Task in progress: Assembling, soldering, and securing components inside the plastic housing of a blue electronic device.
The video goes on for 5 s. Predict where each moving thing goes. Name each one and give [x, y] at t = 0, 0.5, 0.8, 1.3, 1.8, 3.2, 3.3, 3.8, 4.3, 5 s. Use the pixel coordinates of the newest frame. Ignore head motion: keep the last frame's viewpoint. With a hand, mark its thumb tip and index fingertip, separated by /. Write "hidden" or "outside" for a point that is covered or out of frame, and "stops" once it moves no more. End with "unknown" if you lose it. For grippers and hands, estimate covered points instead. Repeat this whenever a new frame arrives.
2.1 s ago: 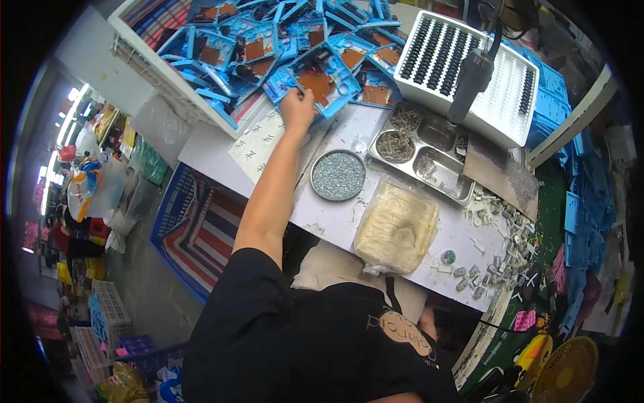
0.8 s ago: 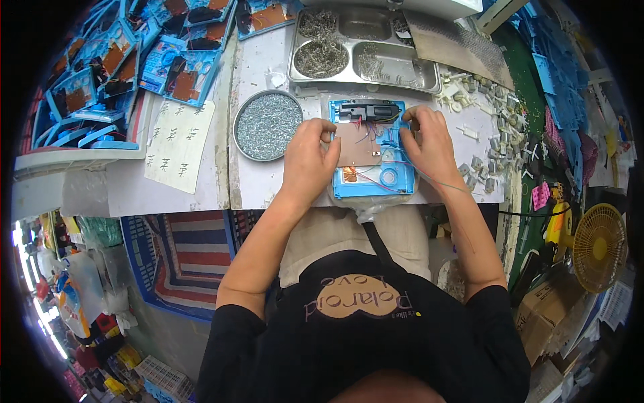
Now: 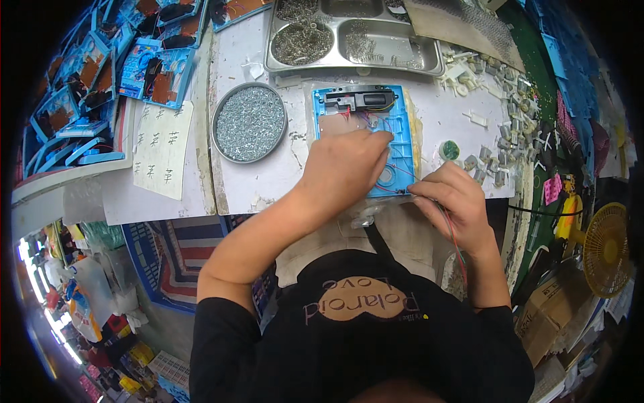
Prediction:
left hand: [382, 156]/[385, 145] [376, 165]/[380, 151] [372, 225]/[380, 216] [336, 234]/[331, 231] [339, 212]/[337, 200] [333, 210]/[332, 199] [334, 210]/[334, 199] [319, 216]/[325, 202] [411, 65]/[409, 56] [420, 58]/[411, 43]
right hand: [415, 203]/[415, 188] [429, 222]/[429, 215] [388, 216]/[381, 179] [337, 212]/[338, 196] [389, 192]/[386, 164] [394, 186]/[389, 171] [397, 187]/[392, 173] [485, 122]/[488, 113] [473, 150]/[479, 136] [434, 52]/[429, 56]

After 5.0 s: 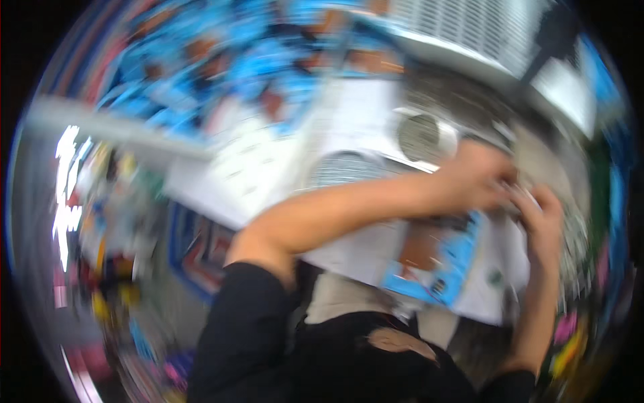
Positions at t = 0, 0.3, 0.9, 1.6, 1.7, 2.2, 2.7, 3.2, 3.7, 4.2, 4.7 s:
white plastic plunger button: hidden hidden hidden hidden [534, 208] [526, 224] [548, 199] [533, 225] [538, 205] [544, 202] [515, 207]
small metal coil spring: hidden hidden hidden hidden hidden [500, 205] [504, 196] [502, 198] [505, 192] stops
left hand: [507, 200]/[506, 182] [514, 187]/[506, 191] [508, 176]/[497, 177] [513, 208]/[505, 194] [491, 209]/[487, 203] [500, 202]/[486, 211] [500, 206]/[490, 196] [509, 189]/[483, 213] [499, 197]/[481, 214] [496, 191]/[488, 198] [507, 183]/[492, 199]
right hand: [520, 194]/[514, 193] [534, 180]/[531, 191] [535, 179]/[530, 176] [531, 197]/[523, 184] [516, 201]/[513, 188] [503, 211]/[501, 198] [528, 192]/[509, 196] [517, 208]/[519, 196] [509, 195]/[510, 197] [515, 189]/[511, 181] [511, 193]/[513, 181]

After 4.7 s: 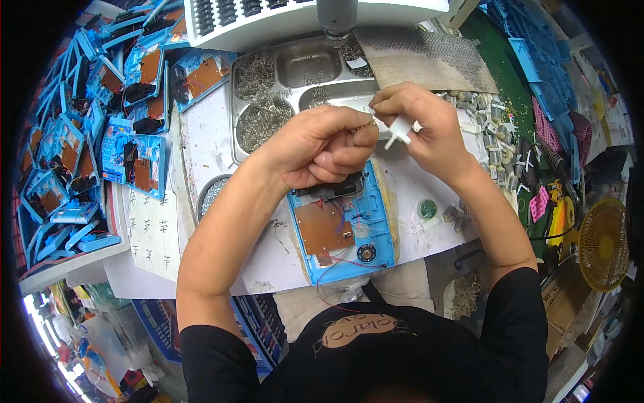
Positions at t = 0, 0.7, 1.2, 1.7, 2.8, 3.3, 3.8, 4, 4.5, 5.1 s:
white plastic plunger button: [399, 130] [386, 222] [389, 305] [423, 265] [455, 229] [446, 224] [394, 229] [380, 230] [368, 229] [373, 229]
small metal coil spring: [366, 121] [364, 233] [379, 301] [391, 274] [442, 220] [427, 216] [374, 228] [362, 228] hidden hidden
left hand: [366, 114]/[355, 142] [366, 243]/[367, 229] [371, 304]/[378, 297] [379, 281]/[385, 271] [369, 230]/[369, 214] [368, 222]/[366, 213] [339, 222]/[339, 217] [337, 225]/[337, 221] [343, 227]/[342, 224] [329, 237]/[327, 219]
right hand: [387, 120]/[380, 106] [401, 213]/[381, 191] [412, 300]/[399, 292] [418, 270]/[418, 258] [465, 235]/[446, 220] [458, 227]/[439, 211] [411, 234]/[410, 216] [396, 236]/[393, 223] [382, 234]/[381, 219] [482, 137]/[490, 122]

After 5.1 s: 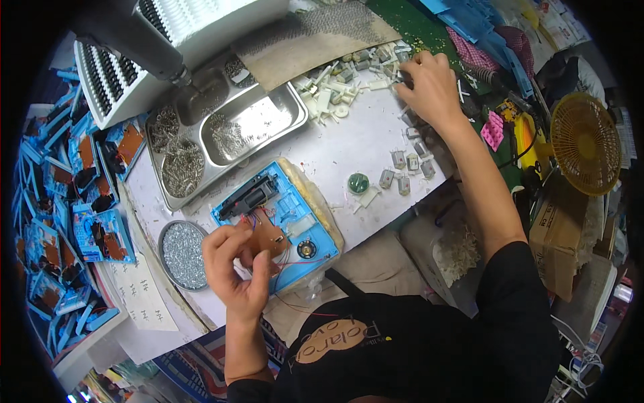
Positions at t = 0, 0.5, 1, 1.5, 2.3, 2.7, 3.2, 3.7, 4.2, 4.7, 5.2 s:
gray plastic plunger button: hidden [351, 149] [410, 113] [429, 112] [362, 178] [324, 229] [317, 231] [317, 247] [313, 255] [339, 187] [292, 202]
left hand: [261, 248]/[249, 233] [339, 154]/[327, 135] [384, 96]/[376, 103] [353, 36]/[343, 30] [299, 263]/[297, 252] [319, 251]/[303, 235] [319, 252]/[299, 235] [309, 256]/[296, 251] [307, 261]/[298, 258] [291, 243]/[268, 224] [289, 253]/[284, 247]
right hand: [396, 88]/[398, 70] [347, 160]/[346, 134] [402, 129]/[406, 99] [422, 132]/[423, 97] [373, 175]/[352, 164] [340, 242]/[311, 213] [333, 244]/[305, 218] [332, 246]/[311, 233] [333, 255]/[311, 251] [350, 194]/[335, 179] [307, 203]/[296, 189]

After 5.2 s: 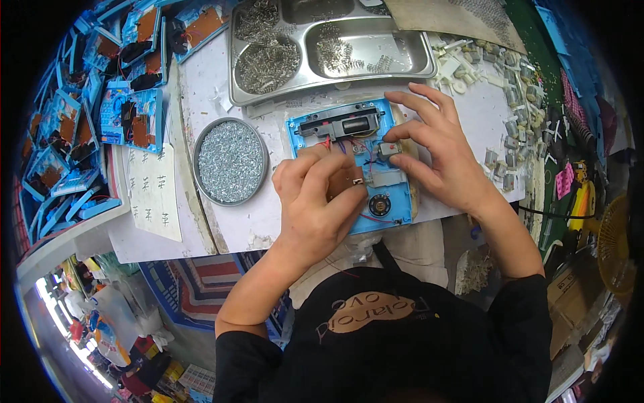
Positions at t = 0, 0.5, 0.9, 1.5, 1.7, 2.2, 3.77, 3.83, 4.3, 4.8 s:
black-handled soldering iron: hidden hidden hidden hidden hidden hidden [467, 181] [465, 181] [464, 184] [461, 192]
left hand: [356, 202]/[358, 194] [326, 181]/[317, 159] [342, 166]/[337, 157] [326, 175]/[322, 171] [309, 176]/[304, 168] [357, 148]/[362, 136] [369, 153]/[370, 144] stops
right hand: [400, 158]/[397, 138] [401, 156]/[395, 136] [380, 154]/[371, 137] [366, 158]/[363, 149] [371, 148]/[370, 140] [376, 150]/[379, 139] [477, 196]/[475, 174] [471, 196]/[472, 173] [470, 198]/[470, 178] [462, 210]/[467, 188]

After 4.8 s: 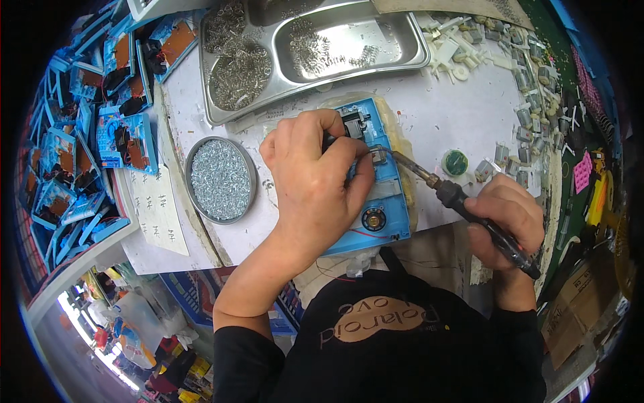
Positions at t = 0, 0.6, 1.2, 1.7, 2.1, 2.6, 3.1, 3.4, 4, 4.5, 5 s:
black-handled soldering iron: [463, 205] [464, 201] [475, 190] [474, 195] [464, 212] [458, 213] [455, 220] [461, 219] [473, 179] [485, 179] [461, 183]
left hand: [360, 163]/[359, 153] [359, 161]/[359, 151] [359, 165]/[360, 153] [357, 167]/[365, 162] [362, 171]/[367, 162] [362, 170]/[367, 164] [361, 170]/[365, 164] [362, 172]/[366, 162] [340, 196]/[343, 171] [345, 191]/[362, 175] [321, 162]/[317, 157]
right hand: [464, 224]/[470, 200] [465, 220]/[472, 196] [480, 212]/[490, 187] [478, 215]/[488, 191] [466, 231]/[473, 207] [460, 231]/[466, 213] [460, 231]/[463, 221] [466, 231]/[470, 220] [483, 218]/[489, 175] [491, 214]/[496, 178] [466, 216]/[473, 180]

